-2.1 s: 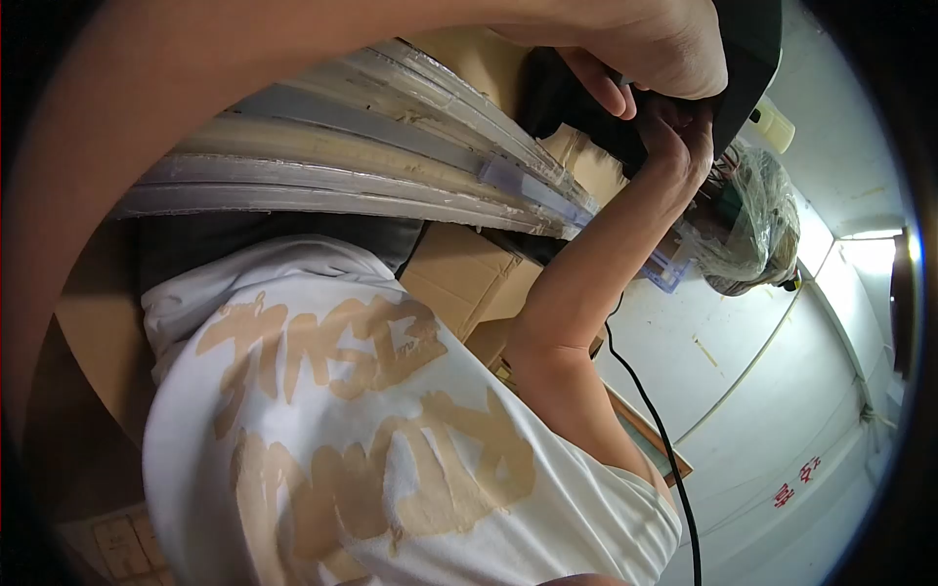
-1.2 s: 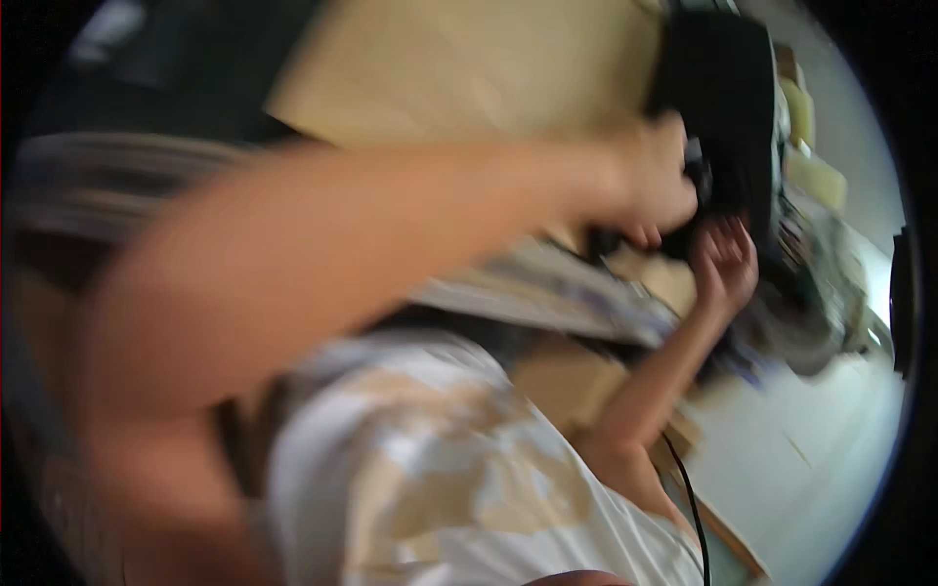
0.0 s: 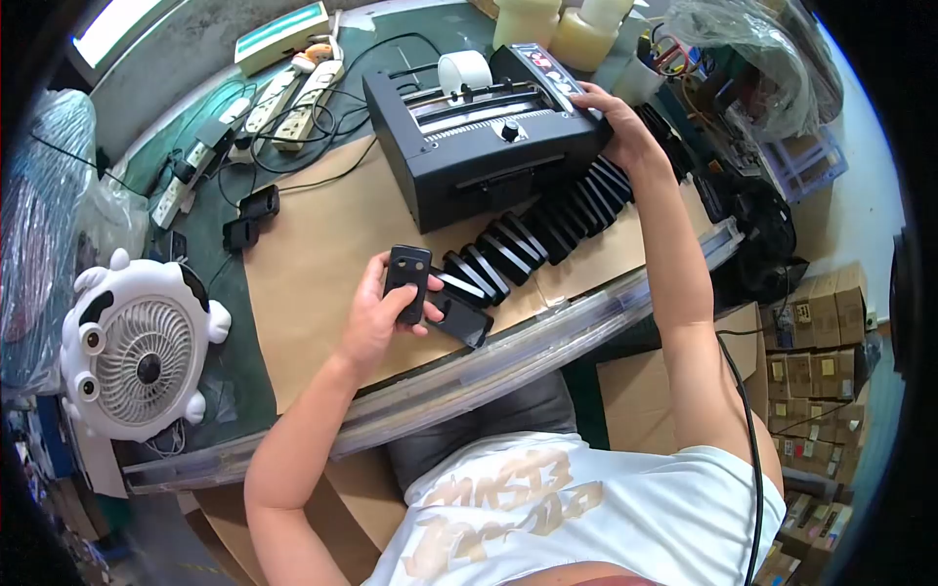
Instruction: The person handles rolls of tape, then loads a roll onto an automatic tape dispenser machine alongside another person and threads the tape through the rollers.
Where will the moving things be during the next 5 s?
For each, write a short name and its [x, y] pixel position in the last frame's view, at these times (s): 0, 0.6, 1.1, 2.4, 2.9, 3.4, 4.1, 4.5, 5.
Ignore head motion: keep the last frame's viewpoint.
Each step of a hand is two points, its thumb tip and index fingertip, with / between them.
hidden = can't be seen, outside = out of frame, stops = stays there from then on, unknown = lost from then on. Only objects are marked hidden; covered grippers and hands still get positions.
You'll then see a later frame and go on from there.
small black mobile phone: [407, 281] [407, 281] [408, 280] [407, 281] [395, 284] [397, 298] [399, 317] [418, 309] [442, 303]
left hand: [412, 283]/[410, 257] [412, 280]/[410, 256] [413, 280]/[411, 257] [406, 284]/[403, 260] [390, 281]/[393, 258] [373, 336]/[378, 304] [402, 323]/[390, 302] [421, 334]/[418, 316] [440, 312]/[445, 300]
right hand: [573, 91]/[563, 84] [574, 93]/[566, 82] [573, 94]/[566, 84] [569, 213]/[550, 185] [558, 217]/[518, 188] [519, 211]/[487, 184] [533, 212]/[498, 187] [540, 215]/[507, 183] [528, 220]/[505, 182]

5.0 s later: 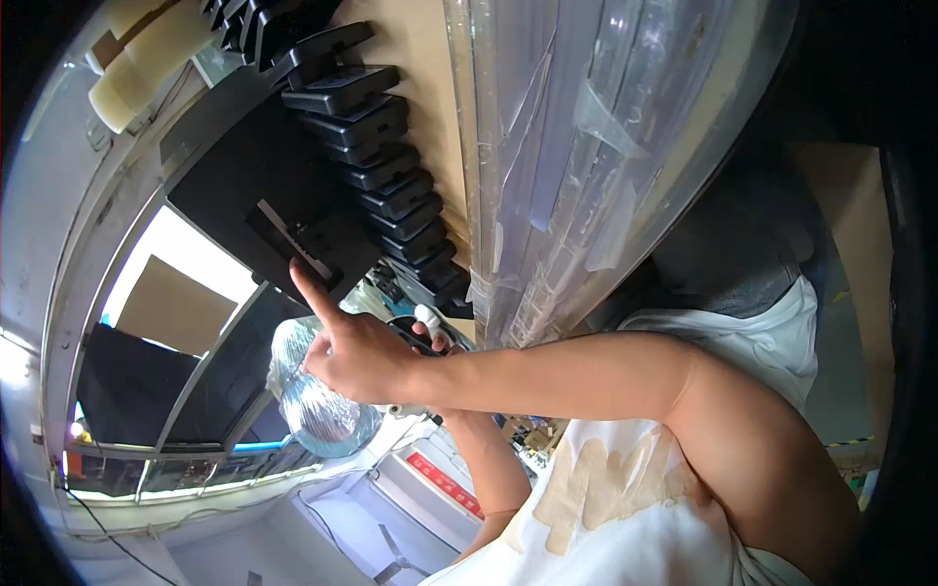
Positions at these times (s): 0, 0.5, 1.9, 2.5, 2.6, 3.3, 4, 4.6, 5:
small black mobile phone: [416, 334] [420, 335] [394, 342] [399, 330] [400, 330] [412, 315] [421, 306] [419, 308] [427, 310]
left hand: [405, 363]/[415, 331] [413, 365]/[417, 332] [396, 345]/[379, 330] [400, 336]/[389, 314] [400, 336]/[389, 313] [419, 321]/[402, 302] [428, 314]/[412, 291] [425, 315]/[412, 293] [434, 317]/[419, 295]
right hand: [320, 363]/[309, 261] [317, 351]/[309, 264] [174, 224]/[168, 180] [177, 204]/[165, 169] [176, 204]/[164, 169] [151, 219]/[164, 163] [156, 208]/[161, 142] [149, 196]/[164, 141] [145, 196]/[159, 129]

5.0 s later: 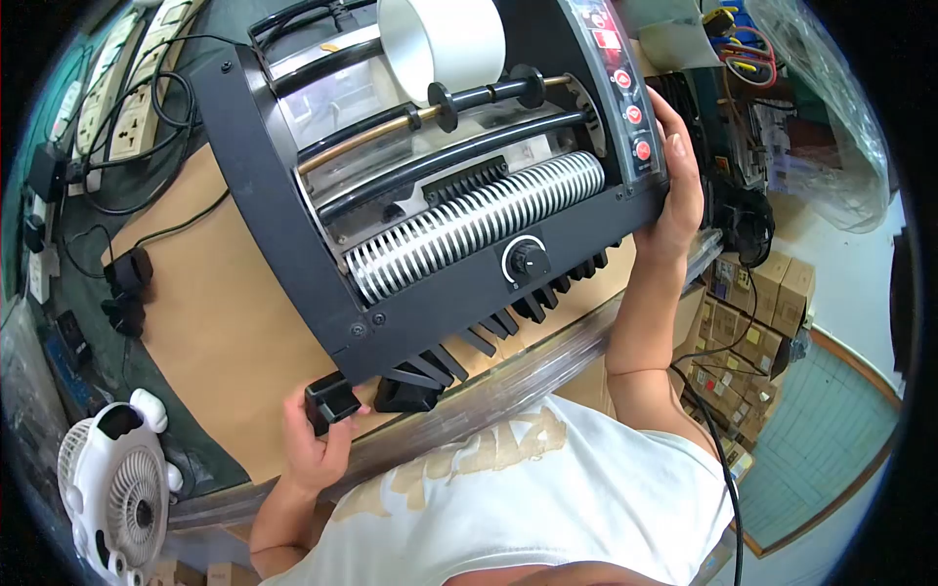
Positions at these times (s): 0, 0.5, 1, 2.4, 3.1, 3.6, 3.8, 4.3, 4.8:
small black mobile phone: [331, 403] [330, 395] [326, 396] [324, 398] [326, 396] [329, 395] [326, 381] [287, 397] [283, 408]
empty white tape core: [443, 44] [443, 44] [428, 36] outside outside outside [766, 100] [744, 391] [492, 549]
left hand: [339, 413]/[322, 381] [335, 409]/[320, 377] [328, 411]/[314, 378] [325, 411]/[310, 380] [324, 410]/[312, 381] [333, 411]/[314, 379] [321, 404]/[313, 376] [291, 413]/[262, 388] [478, 566]/[479, 579]
right hand: [680, 133]/[640, 87] [594, 102]/[569, 19] [480, 52]/outside [465, 28]/outside outside unknown

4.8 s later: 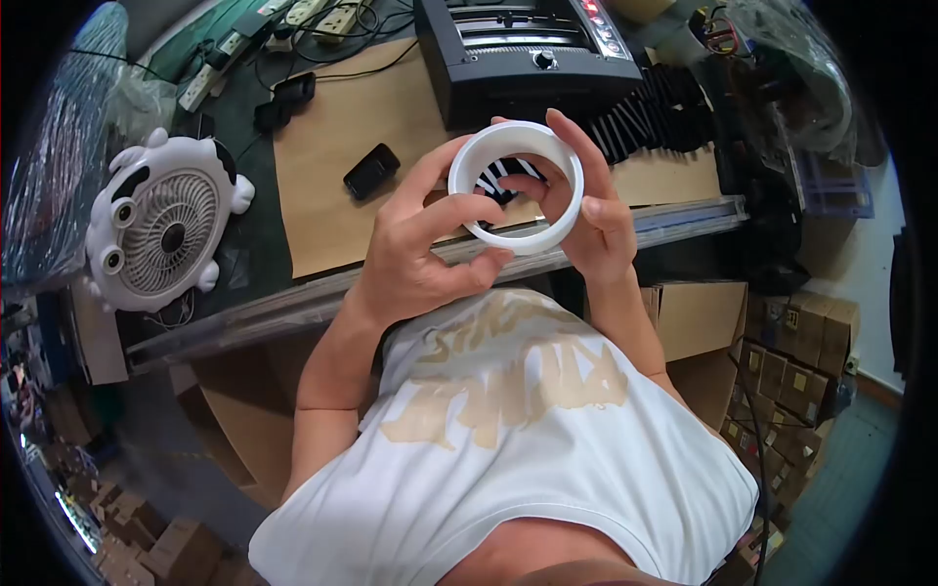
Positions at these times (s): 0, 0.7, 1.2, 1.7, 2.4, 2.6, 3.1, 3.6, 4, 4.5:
empty white tape core: [516, 188] [500, 191] [463, 197] [467, 215] [472, 202] [483, 211] [470, 215] [464, 223] [450, 252] [460, 243]
left hand: [498, 251]/[498, 215] [433, 196]/[473, 223] [422, 192]/[437, 205] [477, 256]/[468, 218] [474, 253]/[462, 212] [487, 257]/[449, 186] [442, 216]/[460, 173] [444, 231]/[455, 172] [379, 203]/[460, 189] [401, 215]/[451, 199]
right hand: [590, 195]/[543, 108] [552, 175]/[510, 129] [501, 217]/[481, 177] [501, 233]/[466, 201] [490, 244]/[471, 212] [500, 246]/[473, 218] [494, 265]/[490, 244] [481, 274]/[480, 240] [425, 310]/[478, 193] [459, 280]/[466, 248]

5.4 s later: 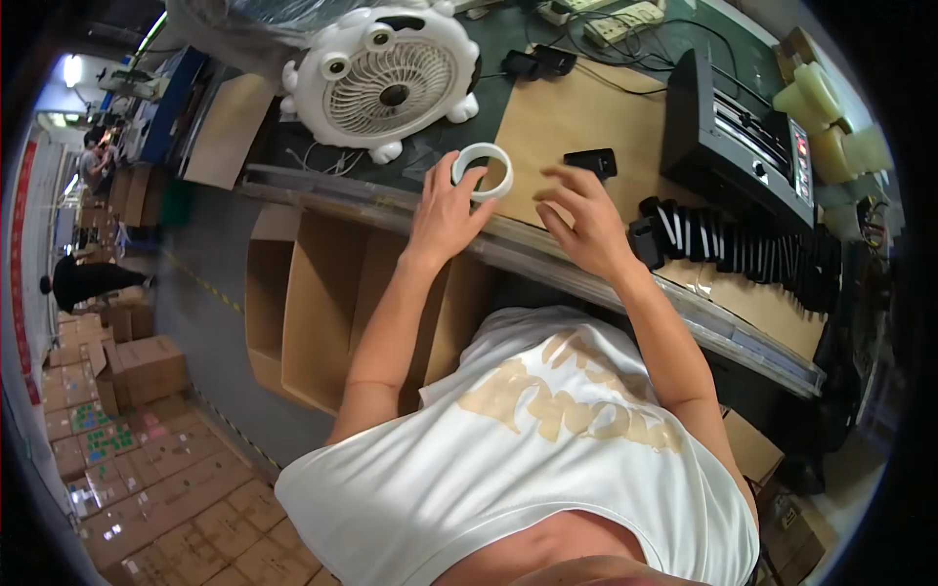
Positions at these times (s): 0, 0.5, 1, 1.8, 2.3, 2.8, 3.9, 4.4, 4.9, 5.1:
empty white tape core: [482, 171] [582, 134] [722, 39] [781, 172] [742, 201] [614, 182] [666, 82] [490, 199] [514, 198] [521, 201]
roll of clear yellowish tape: [815, 91] [815, 91] [815, 91] [815, 91] [815, 91] [815, 91] [787, 85] [604, 221] [579, 219] [570, 213]
left hand: [488, 201]/[480, 173] [570, 121]/[569, 105] [720, 18]/[714, 16] [755, 216]/[807, 149] [730, 182]/[732, 140] [597, 159]/[606, 143] [616, 36]/[646, 44] [476, 174]/[474, 182] [513, 176]/[505, 169] [522, 178]/[520, 178]
right hand: [542, 213]/[544, 198] [714, 300]/[715, 293] [758, 317]/[759, 316] [779, 265]/[801, 234] [777, 204]/[759, 189] [856, 162]/[855, 159] [847, 124]/[805, 91] [616, 262]/[629, 212] [585, 236]/[594, 189] [561, 229]/[561, 186]

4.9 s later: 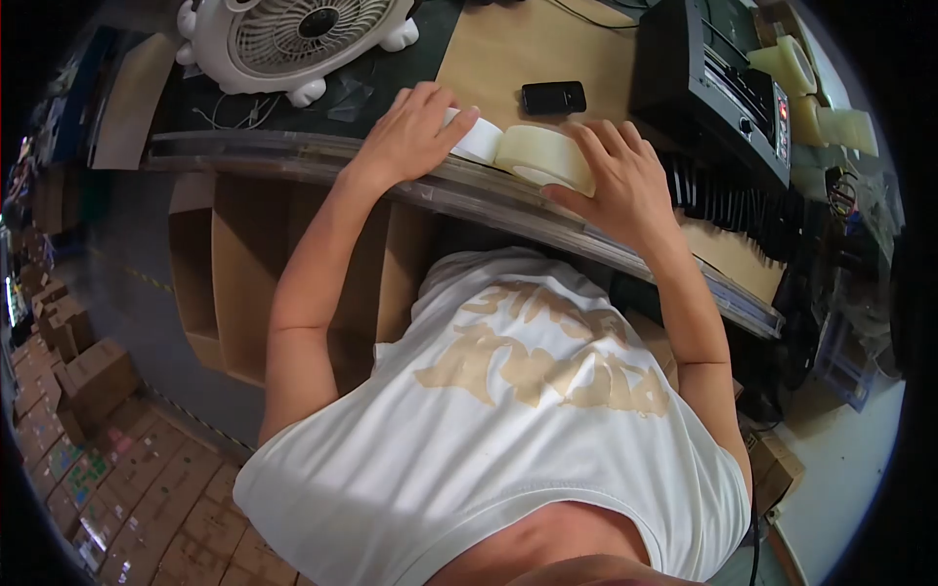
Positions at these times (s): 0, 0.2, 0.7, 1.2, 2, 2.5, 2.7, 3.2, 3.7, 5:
empty white tape core: [469, 136] [479, 141] [479, 141] [480, 145] [473, 136] [522, 58] [527, 29] outside [719, 1] hidden
roll of clear yellowish tape: [545, 160] [530, 151] [511, 150] [502, 152] [509, 148] [599, 153] [672, 199] [713, 297] [751, 318] [715, 220]
left hand: [470, 111]/[456, 103] [482, 114]/[477, 113] [479, 109]/[470, 115] [480, 109]/[472, 114] [469, 117]/[469, 103] [505, 45]/[489, 29] [514, 24]/[493, 13] outside [714, 7]/[707, 0] [692, 251]/[693, 212]
right hand: [559, 182]/[572, 129] [531, 173]/[535, 125] [509, 167]/[504, 119] [497, 161]/[498, 131] [505, 163]/[513, 136] [587, 176]/[596, 128] [669, 207]/[697, 169] [722, 300]/[737, 255] [765, 329]/[772, 297] [713, 252]/[740, 194]

